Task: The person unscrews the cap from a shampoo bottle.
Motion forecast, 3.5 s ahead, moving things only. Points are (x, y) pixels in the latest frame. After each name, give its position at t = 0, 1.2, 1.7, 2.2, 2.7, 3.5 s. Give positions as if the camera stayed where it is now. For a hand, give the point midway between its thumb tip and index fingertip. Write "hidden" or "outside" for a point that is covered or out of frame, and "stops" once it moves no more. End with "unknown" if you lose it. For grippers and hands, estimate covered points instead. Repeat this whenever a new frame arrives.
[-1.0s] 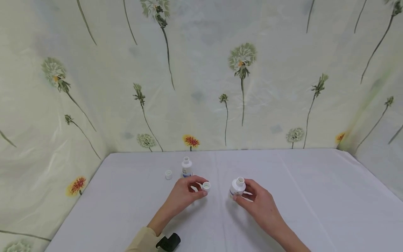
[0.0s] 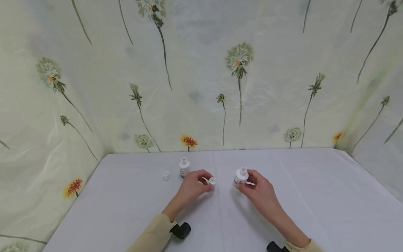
small white bottle: (241, 177) (245, 170) (249, 168) (253, 170) stops
white bottle cap: (212, 181) (222, 176) (227, 176) (231, 175) stops
left hand: (221, 181) (231, 176) (235, 176) (238, 175) stops
right hand: (245, 176) (250, 170) (255, 168) (259, 168) stops

